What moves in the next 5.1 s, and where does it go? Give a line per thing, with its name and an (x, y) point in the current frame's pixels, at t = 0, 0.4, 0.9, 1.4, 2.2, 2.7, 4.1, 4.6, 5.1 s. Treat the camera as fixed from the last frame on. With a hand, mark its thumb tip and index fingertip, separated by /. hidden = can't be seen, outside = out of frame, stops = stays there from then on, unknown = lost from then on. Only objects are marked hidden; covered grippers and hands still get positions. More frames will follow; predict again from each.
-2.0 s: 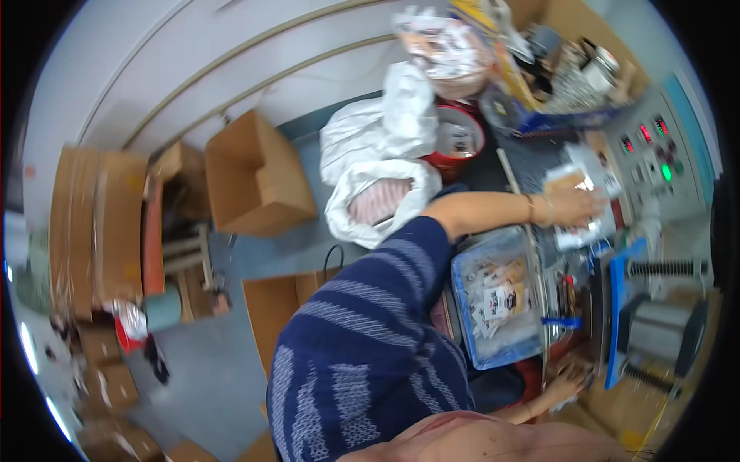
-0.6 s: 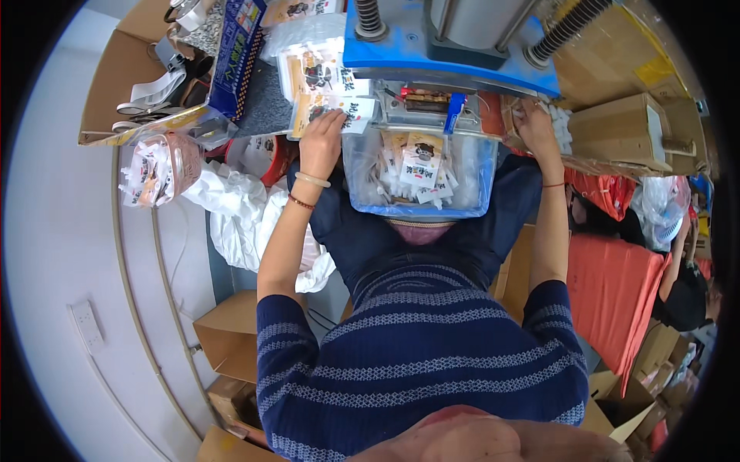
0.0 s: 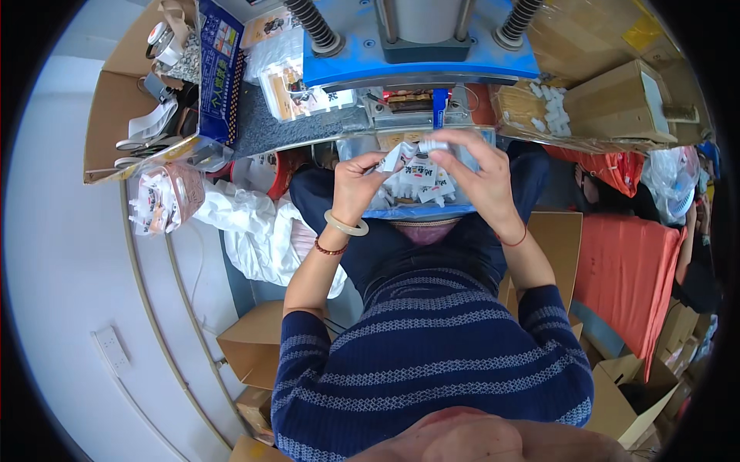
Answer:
printed white and tan pouch: (398, 158) (417, 180) (422, 149) (440, 134) (440, 134) (440, 134) hidden hidden hidden
printed white and tan pouch: (310, 92) (310, 92) (310, 92) (310, 92) (310, 92) (311, 86) (420, 181) (420, 144) (425, 144)
printed white and tan pouch: hidden hidden hidden hidden hidden hidden (299, 89) (299, 89) (330, 114)
white plastic spout: (430, 147) (436, 151) (417, 96) hidden hidden hidden hidden hidden hidden
white plastic spout: hidden hidden hidden hidden hidden hidden (431, 127) (426, 153) (420, 180)
left hand: (396, 169)/(397, 158) (411, 186)/(412, 187) (413, 124)/(422, 124) (355, 140)/(362, 134) (255, 235)/(257, 224) (347, 115)/(323, 87) (413, 167)/(419, 167) (409, 126)/(416, 127) (356, 146)/(344, 117)
right hand: (435, 158)/(437, 138) (439, 157)/(436, 143) (501, 118)/(504, 103) (529, 93)/(530, 75) (528, 72)/(536, 62) (528, 96)/(529, 83) (453, 128)/(456, 110) (514, 90)/(512, 86) (526, 94)/(528, 91)

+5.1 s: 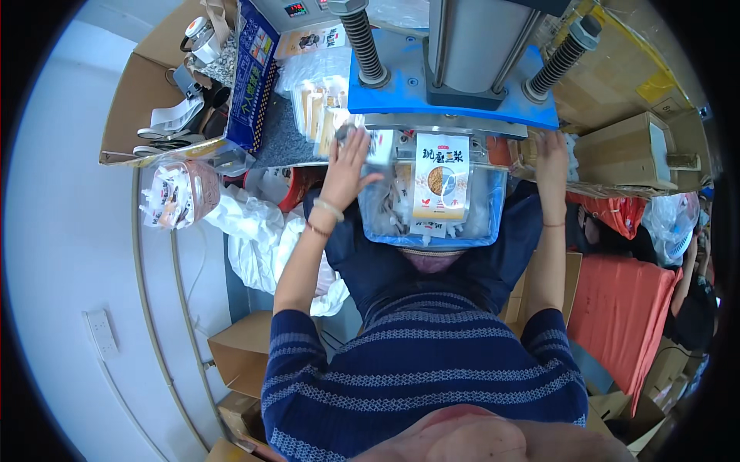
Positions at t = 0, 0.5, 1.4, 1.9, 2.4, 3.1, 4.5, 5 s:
printed white and tan pouch: (356, 139) (400, 181) (439, 177) (415, 203) stops
white plastic spout: (438, 213) (430, 237) hidden hidden hidden hidden hidden hidden
white plastic spout: hidden (440, 185) hidden hidden hidden hidden (419, 237) (419, 237)
left hand: (374, 171)/(367, 142) (386, 192)/(392, 177) (436, 161)/(441, 162) (328, 232)/(327, 222) (322, 352)/(310, 337) (326, 350)/(313, 334) (339, 112)/(327, 93) (341, 108)/(331, 88)
right hand: (541, 136)/(543, 133) (451, 194)/(449, 179) (513, 177)/(514, 168) (485, 198)/(482, 188) (417, 252)/(413, 245) (421, 247)/(416, 242) (549, 170)/(552, 165) (532, 124)/(542, 112)

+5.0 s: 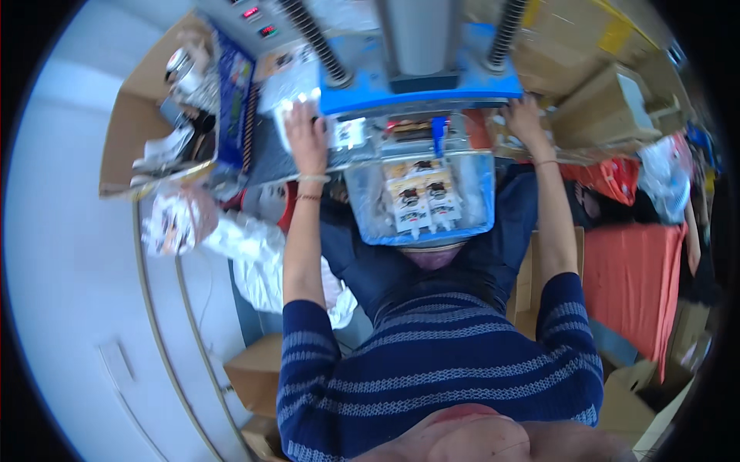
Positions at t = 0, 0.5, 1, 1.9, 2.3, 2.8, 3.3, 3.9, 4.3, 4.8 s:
printed white and tan pouch: (330, 132) (314, 135) (322, 158) (417, 214) (415, 170) (412, 166) (412, 166) hidden hidden hidden
printed white and tan pouch: hidden hidden (307, 133) (307, 133) (307, 133) (308, 135) (335, 163) (410, 184) (416, 175) (417, 170)
white plastic spout: hidden hidden (520, 108) (429, 176) (425, 163) (420, 148) (415, 133) hidden hidden hidden
white plastic spout: hidden hidden hidden hidden hidden hidden (503, 118) (425, 165) (412, 127) (413, 128)
left hand: (317, 124)/(304, 107) (330, 128)/(312, 108) (329, 173)/(334, 157) (412, 209)/(416, 208) (405, 154)/(412, 154) (351, 154)/(328, 131) (337, 177)/(341, 161) (406, 203)/(405, 200) (410, 162)/(416, 164) (343, 159)/(337, 145)
right hand: (501, 105)/(508, 91) (503, 118)/(504, 109) (514, 111)/(520, 107) (431, 176)/(429, 163) (490, 132)/(492, 125) (496, 128)/(496, 117) (503, 124)/(503, 109) (428, 170)/(426, 155) (471, 135)/(475, 119) (496, 122)/(497, 117)

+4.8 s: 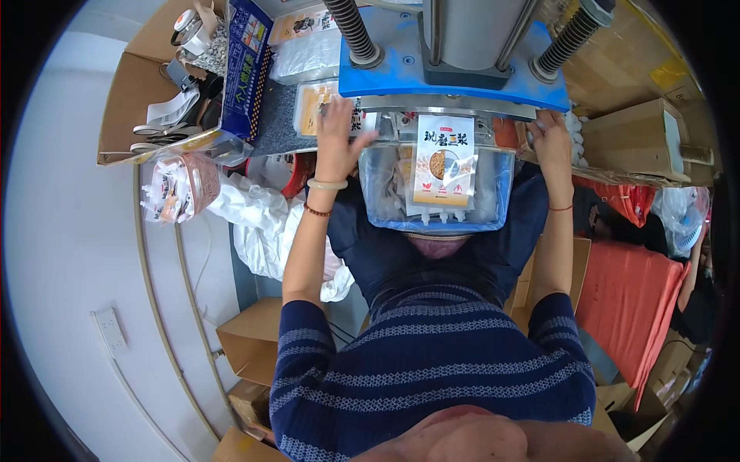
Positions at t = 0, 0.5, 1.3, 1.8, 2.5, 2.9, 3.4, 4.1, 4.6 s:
printed white and tan pouch: (333, 112) (363, 130) (426, 170) (439, 158) (434, 184) (434, 184) (434, 184) hidden hidden
printed white and tan pouch: hidden (333, 106) (333, 106) (333, 106) (342, 130) (323, 114) (363, 130) (440, 182) (444, 149)
white plastic spout: hidden (536, 133) (451, 155) hidden hidden hidden hidden hidden hidden
white plastic spout: hidden hidden hidden hidden (548, 118) (455, 168) (444, 187) (450, 126) hidden
left hand: (364, 133)/(360, 118) (352, 150)/(358, 132) (420, 179)/(420, 171) (432, 138)/(438, 140) (355, 154)/(359, 135) (342, 123)/(344, 115) (361, 145)/(364, 133) (435, 156)/(444, 158) (406, 138)/(403, 139)
right hand: (533, 125)/(535, 120) (539, 140)/(535, 129) (453, 162)/(453, 148) (521, 132)/(527, 125) (548, 127)/(552, 118) (456, 180)/(456, 164) (444, 194)/(445, 178) (482, 142)/(486, 124) (532, 125)/(533, 124)

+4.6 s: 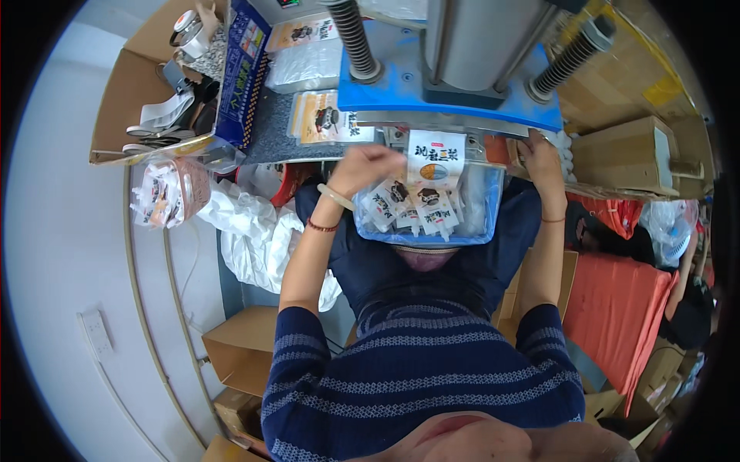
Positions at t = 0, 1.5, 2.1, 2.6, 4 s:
printed white and tan pouch: (333, 120) (436, 174) (438, 161) (438, 161) hidden
printed white and tan pouch: hidden (331, 119) (334, 142) (390, 167) (428, 193)
left hand: (397, 149)/(394, 150) (428, 155)/(434, 159) (344, 159)/(353, 140) (380, 180)/(382, 162) (315, 119)/(291, 111)
right hand: (523, 137)/(524, 136) (534, 143)/(540, 132) (536, 135)/(541, 128) (476, 189)/(476, 176) (530, 135)/(533, 124)

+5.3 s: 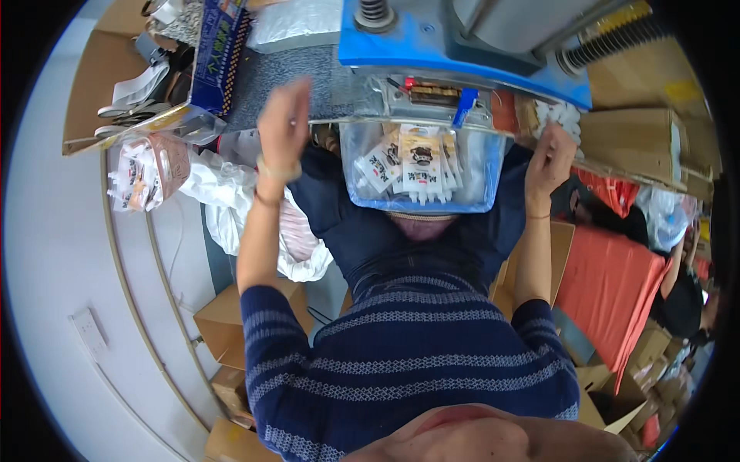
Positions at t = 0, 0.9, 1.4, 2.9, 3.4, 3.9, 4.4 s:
clear plastic liner bag: (421, 169) (418, 167) (428, 178) (444, 182) (432, 179) (428, 177) (418, 170)
left hand: (309, 92)/(308, 78) (347, 123)/(339, 125) (318, 162)/(306, 167) (428, 212)/(431, 174) (436, 196)/(447, 193) (419, 191)/(425, 182) (422, 195)/(424, 178)
right hand: (539, 135)/(544, 127) (504, 130)/(504, 126) (527, 182)/(530, 177) (496, 200)/(497, 190) (467, 175)/(467, 168) (440, 211)/(437, 202) (444, 146)/(437, 147)

